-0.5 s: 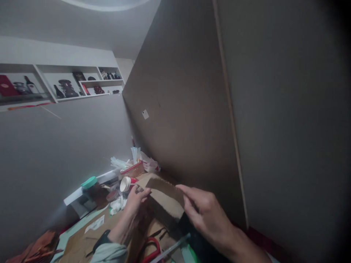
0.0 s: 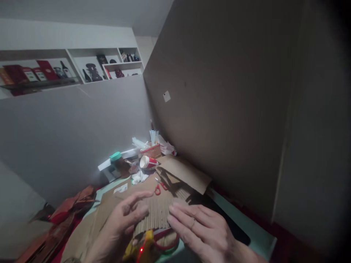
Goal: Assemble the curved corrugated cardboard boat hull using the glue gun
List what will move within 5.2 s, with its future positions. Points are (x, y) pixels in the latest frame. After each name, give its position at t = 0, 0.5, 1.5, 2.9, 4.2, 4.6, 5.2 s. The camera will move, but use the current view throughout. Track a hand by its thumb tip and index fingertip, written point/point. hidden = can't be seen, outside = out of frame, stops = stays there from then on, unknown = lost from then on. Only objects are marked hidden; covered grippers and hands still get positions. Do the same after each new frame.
corrugated cardboard strip: (160, 214) (107, 256) outside outside outside outside outside
left hand: (151, 208)/(151, 197) (71, 229)/(79, 210) outside outside unknown
right hand: (187, 237)/(170, 221) outside outside outside outside outside outside

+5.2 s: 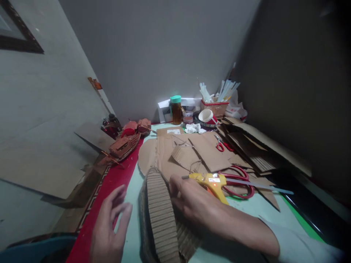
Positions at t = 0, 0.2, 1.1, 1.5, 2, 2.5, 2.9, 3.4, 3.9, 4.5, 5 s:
corrugated cardboard strip: (185, 234) (183, 235) (194, 217) hidden hidden hidden hidden hidden hidden hidden hidden
corrugated cardboard boat hull: (161, 218) (159, 219) (171, 209) (174, 205) (189, 200) (199, 218) (215, 225) (204, 220) (180, 211) (184, 212) (177, 209)
left hand: (130, 203)/(126, 188) (143, 217)/(138, 200) (153, 213)/(142, 195) (160, 210)/(153, 190) unknown
right hand: (176, 200)/(173, 198) (173, 198)/(173, 198) (194, 203)/(179, 197) (186, 223)/(173, 204) (204, 211)/(191, 185) (189, 193)/(178, 173) (196, 185)/(186, 170) (201, 193)/(190, 165) (223, 235)/(207, 219) (206, 236)/(204, 222) (193, 233)/(200, 221)

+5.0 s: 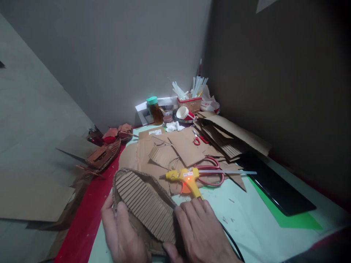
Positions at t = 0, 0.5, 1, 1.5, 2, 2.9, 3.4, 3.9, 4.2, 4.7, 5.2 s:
corrugated cardboard boat hull: (147, 210) (154, 213) (155, 213) (156, 214) (157, 213) (156, 210) (157, 211) (162, 216) (162, 218) (168, 216) (172, 215)
left hand: (128, 204)/(119, 192) (128, 194)/(130, 187) (128, 195)/(130, 187) (128, 194)/(127, 188) (131, 192)/(130, 188) (153, 196)/(135, 183) (142, 189)/(136, 180) (155, 191)/(144, 183) (142, 191)/(149, 181) (150, 193)/(153, 181) (157, 189)/(156, 183)
right hand: (164, 230)/(174, 217) (178, 222)/(170, 206) (182, 217)/(177, 222) (182, 214)/(175, 218) (180, 213)/(177, 223) (173, 225)/(161, 189) (177, 232)/(169, 192) (176, 198)/(165, 193) (177, 202)/(167, 200) (185, 197)/(175, 198) (186, 193)/(178, 191)

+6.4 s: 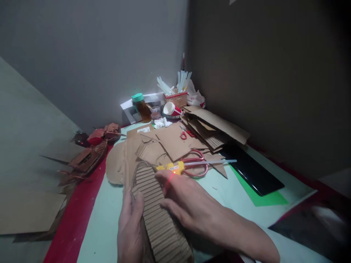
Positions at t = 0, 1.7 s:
corrugated cardboard boat hull: (157, 214) (130, 203)
left hand: (140, 186)/(136, 177) (100, 196)/(109, 189)
right hand: (166, 203)/(156, 183) (169, 205)/(153, 199)

